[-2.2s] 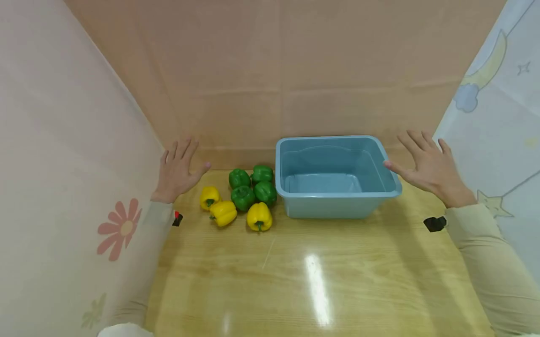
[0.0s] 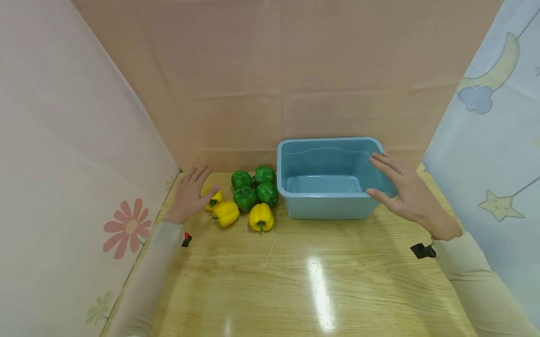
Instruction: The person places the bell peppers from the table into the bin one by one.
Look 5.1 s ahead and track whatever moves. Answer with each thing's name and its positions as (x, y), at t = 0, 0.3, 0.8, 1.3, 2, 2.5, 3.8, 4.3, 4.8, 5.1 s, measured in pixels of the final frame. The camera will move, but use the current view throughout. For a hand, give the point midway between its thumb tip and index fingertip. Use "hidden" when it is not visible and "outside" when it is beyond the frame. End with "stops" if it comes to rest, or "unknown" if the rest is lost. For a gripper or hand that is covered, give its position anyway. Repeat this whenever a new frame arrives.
yellow bell pepper: (213, 198) (213, 198) (213, 198) (213, 198) (213, 198) (213, 198) (213, 195) (211, 194) (210, 190) (212, 188)
left hand: (217, 177) (218, 182) (219, 188) (222, 189) (224, 190) (223, 189) (222, 193) (220, 192) (220, 187) (223, 186)
right hand: (376, 176) (375, 183) (371, 194) (370, 201) (370, 206) stops

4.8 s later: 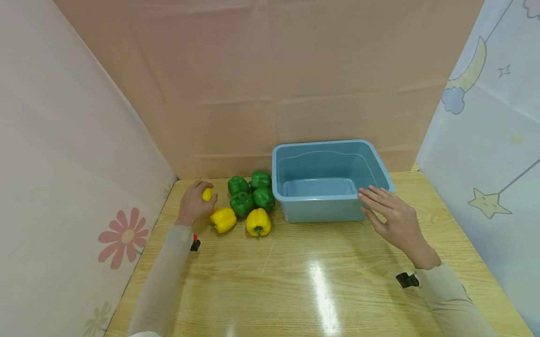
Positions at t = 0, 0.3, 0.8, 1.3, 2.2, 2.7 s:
yellow bell pepper: (206, 196) (208, 194) (212, 190) (215, 186) (225, 177) (230, 170)
left hand: (216, 193) (219, 192) (223, 187) (227, 182) (236, 173) (243, 165)

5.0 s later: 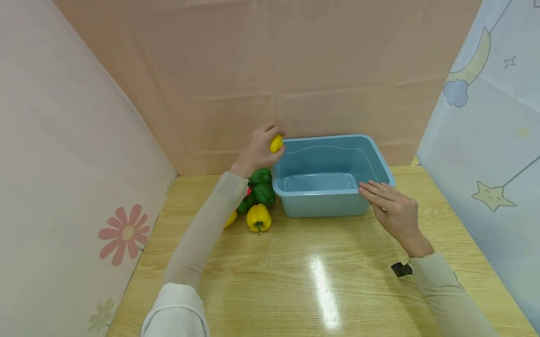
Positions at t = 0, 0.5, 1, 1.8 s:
yellow bell pepper: (275, 144) (289, 143) (295, 142) (306, 140)
left hand: (290, 141) (304, 141) (311, 140) (322, 138)

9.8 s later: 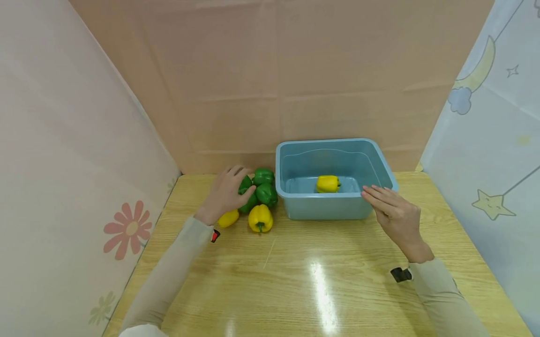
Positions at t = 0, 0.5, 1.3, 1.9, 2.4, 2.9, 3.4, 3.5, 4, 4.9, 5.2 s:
yellow bell pepper: (228, 217) (228, 217) (228, 217) (228, 217) (228, 217) (229, 213) (230, 212) (230, 212) (228, 211) (225, 207) (226, 202)
left hand: (257, 180) (243, 189) (237, 200) (236, 207) (237, 208) (238, 210) (239, 212) (240, 213) (237, 213) (235, 204) (235, 201)

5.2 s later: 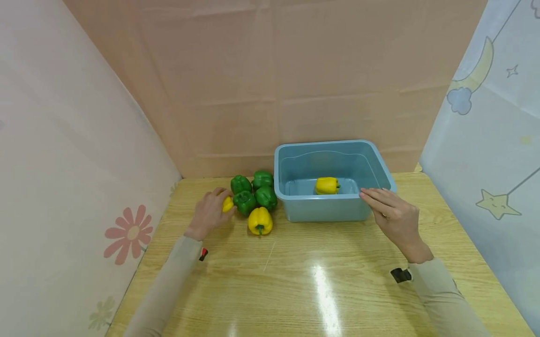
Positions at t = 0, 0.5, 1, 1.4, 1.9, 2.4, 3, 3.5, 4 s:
yellow bell pepper: (225, 205) (225, 197) (230, 190) (234, 185) (237, 180) (240, 173) (250, 168) (259, 165) (265, 160)
left hand: (236, 203) (237, 195) (242, 188) (246, 184) (249, 179) (252, 173) (261, 167) (273, 164) (279, 159)

